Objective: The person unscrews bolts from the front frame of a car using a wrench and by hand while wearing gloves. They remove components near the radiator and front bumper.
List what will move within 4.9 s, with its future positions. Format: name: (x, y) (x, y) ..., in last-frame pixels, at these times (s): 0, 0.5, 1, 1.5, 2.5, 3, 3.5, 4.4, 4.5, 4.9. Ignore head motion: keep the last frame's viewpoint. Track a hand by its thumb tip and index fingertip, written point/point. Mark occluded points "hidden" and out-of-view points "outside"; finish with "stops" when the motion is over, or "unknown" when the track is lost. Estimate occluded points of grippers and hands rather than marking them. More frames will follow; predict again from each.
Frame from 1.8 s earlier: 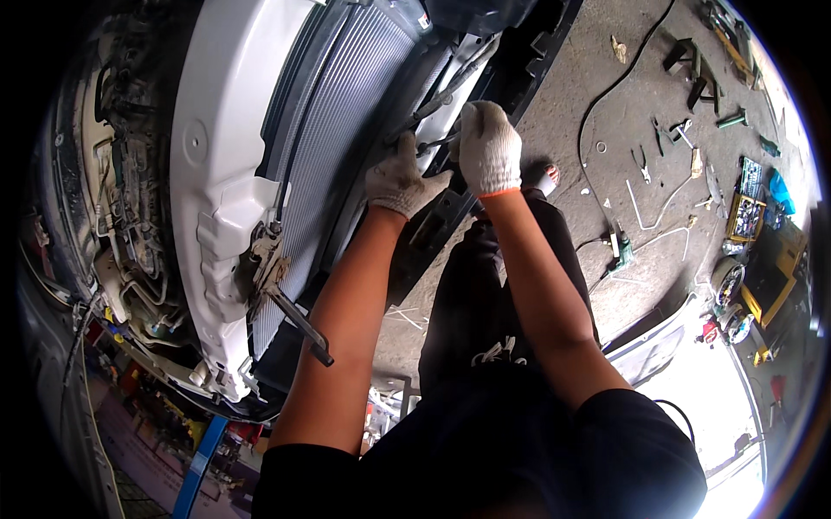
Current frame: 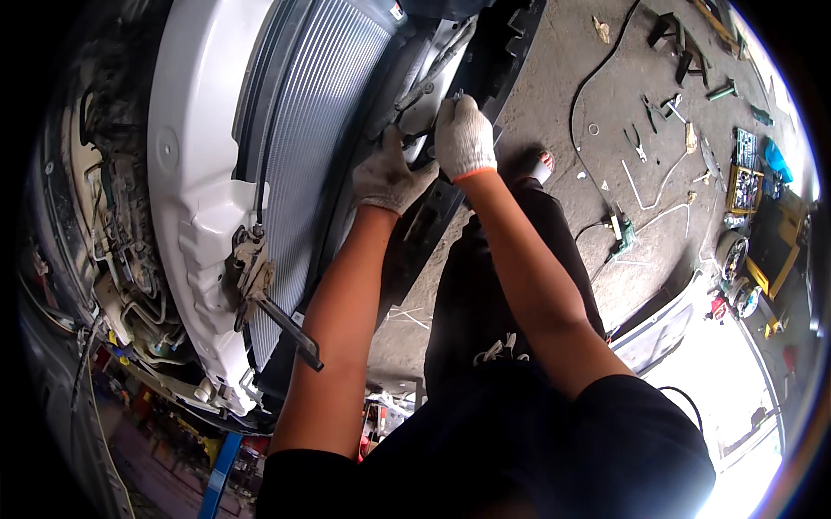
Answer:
metal socket wrench: (457, 99) (406, 177) (407, 176) (431, 138) (426, 142) (440, 142) (405, 199) (426, 146) (431, 140) (433, 140)
right hand: (445, 97)/(452, 108) (389, 223)/(386, 206) (389, 217)/(385, 203) (446, 90)/(445, 106) (448, 93)/(449, 109) (454, 93)/(457, 108) (400, 195)/(401, 183) (438, 120)/(432, 126) (447, 96)/(446, 107) (427, 156)/(426, 148)

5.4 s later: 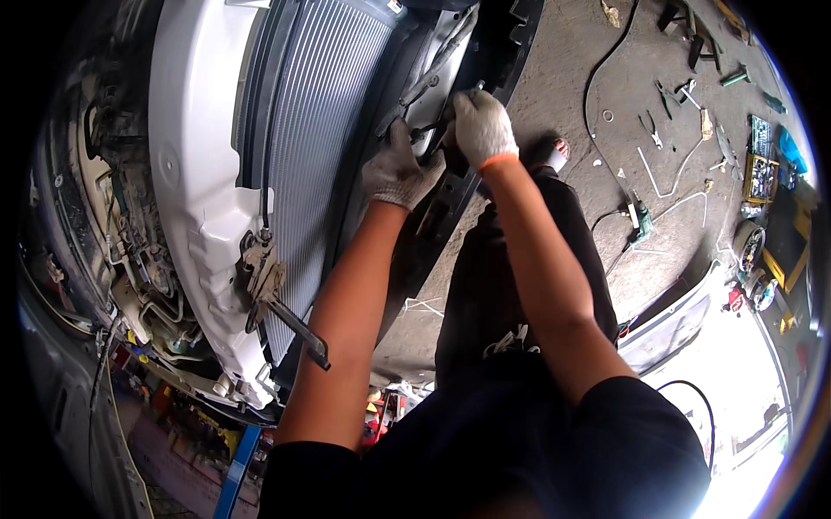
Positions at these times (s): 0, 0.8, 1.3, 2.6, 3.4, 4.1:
metal socket wrench: (440, 136) (430, 155) (428, 142) (429, 141) (413, 165) (398, 187)
left hand: (435, 156)/(397, 129) (432, 155)/(394, 125) (438, 157)/(394, 128) (438, 158)/(391, 131) (416, 154)/(391, 133) (431, 165)/(385, 132)
right hand: (445, 108)/(444, 108) (438, 131)/(437, 130) (442, 99)/(442, 108) (439, 102)/(437, 109) (414, 162)/(413, 157) (393, 199)/(389, 187)

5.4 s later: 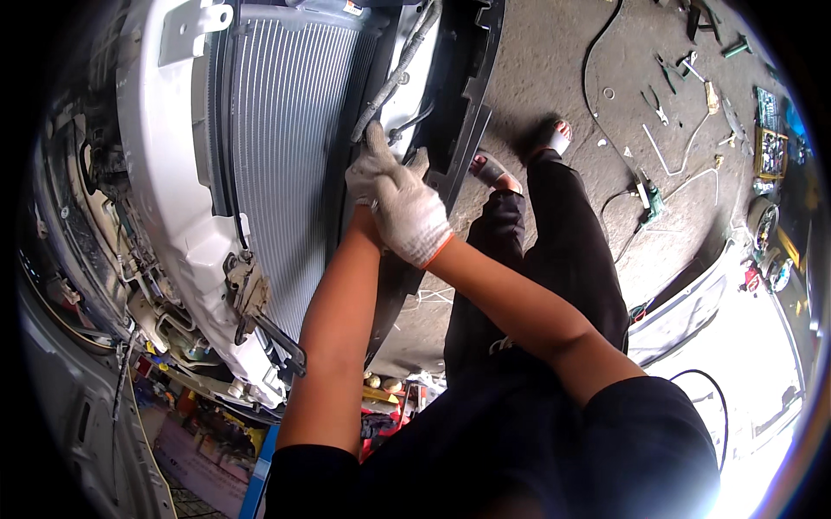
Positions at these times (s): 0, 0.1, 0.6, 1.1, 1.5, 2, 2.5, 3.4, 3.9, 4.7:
metal socket wrench: (403, 163) (402, 164) (401, 164) (415, 139) (409, 154) (401, 173) (401, 172) (401, 172) (405, 156) (414, 130)
right hand: (380, 197)/(381, 186) (375, 210)/(376, 198) (366, 211)/(373, 192) (440, 83)/(427, 112) (405, 129)/(406, 140) (355, 229)/(367, 210) (387, 159)/(389, 156) (360, 226)/(374, 208) (379, 197)/(388, 186) (438, 64)/(429, 105)

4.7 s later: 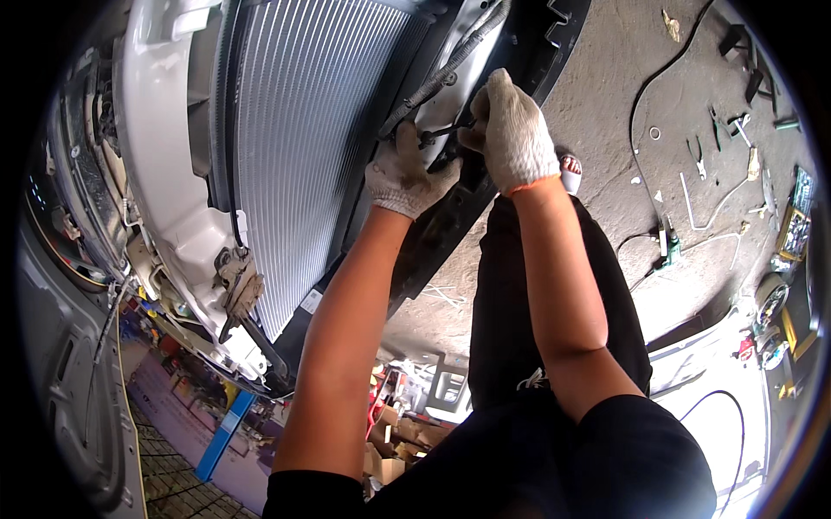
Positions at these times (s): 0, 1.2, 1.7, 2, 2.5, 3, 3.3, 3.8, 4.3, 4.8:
metal socket wrench: (452, 134) (454, 133) (436, 165) (429, 171) (454, 138) (437, 162) (427, 176) (429, 188) (428, 186) (423, 179)
right hand: (495, 71)/(475, 113) (490, 65)/(474, 100) (383, 210)/(400, 195) (382, 218)/(398, 197) (479, 70)/(474, 110) (379, 209)/(410, 197) (375, 247)/(389, 225) (403, 259)/(409, 236) (401, 254)/(405, 233) (381, 243)/(390, 222)

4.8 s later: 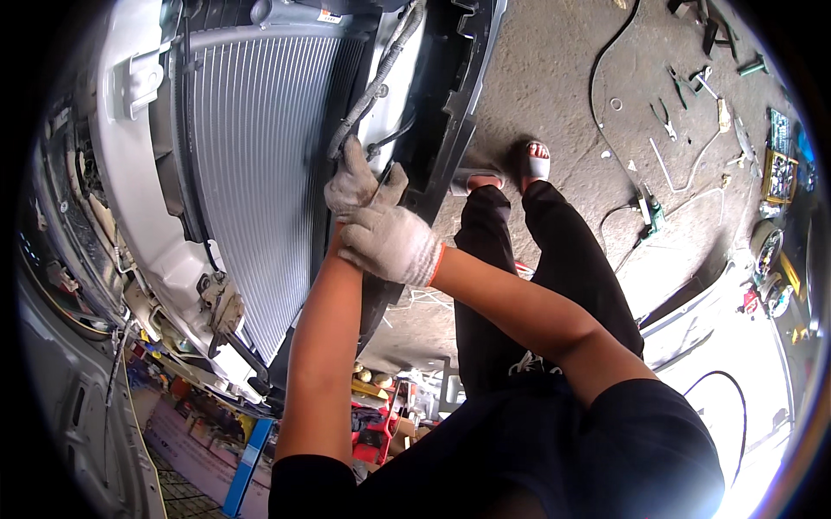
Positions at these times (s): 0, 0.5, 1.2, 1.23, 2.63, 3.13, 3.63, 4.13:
metal socket wrench: (378, 189) (394, 155) (381, 189) (379, 189) (396, 155) (375, 189) stops
right hand: (346, 254)/(351, 234) (397, 91)/(390, 114) (346, 254)/(352, 237) (346, 256)/(352, 239) (396, 98)/(409, 115) (318, 255)/(335, 242) (344, 250)/(347, 242) (348, 246)/(353, 237)

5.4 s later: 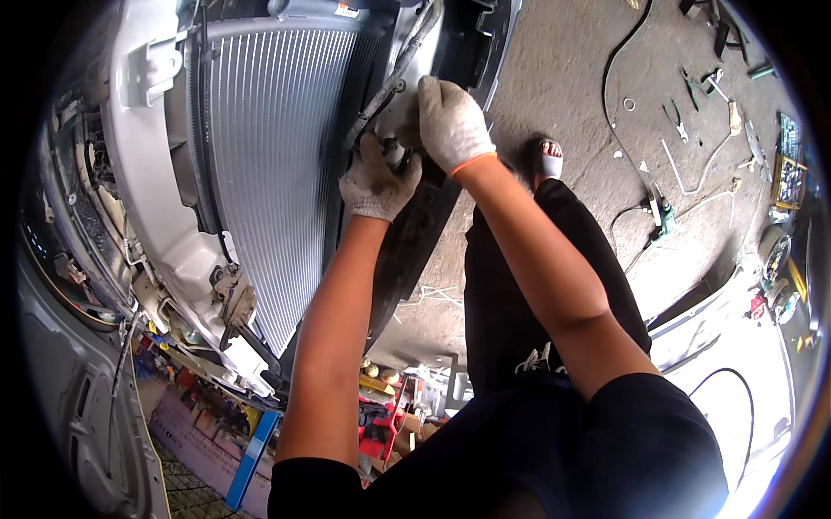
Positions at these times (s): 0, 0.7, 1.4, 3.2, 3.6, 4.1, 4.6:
metal socket wrench: (406, 154) (394, 177) (405, 163) hidden (398, 180) (394, 186) (407, 155)
left hand: (419, 159)/(373, 141) (415, 162)/(373, 136) (416, 153)/(376, 123) (376, 164)/(381, 140) (417, 160)/(384, 145) (420, 163)/(368, 133) (424, 161)/(369, 130)
right hand: (420, 80)/(414, 103) (367, 236)/(364, 215) (408, 105)/(408, 113) (353, 182)/(380, 171) (359, 238)/(361, 215) (366, 251)/(369, 225) (401, 74)/(410, 99)

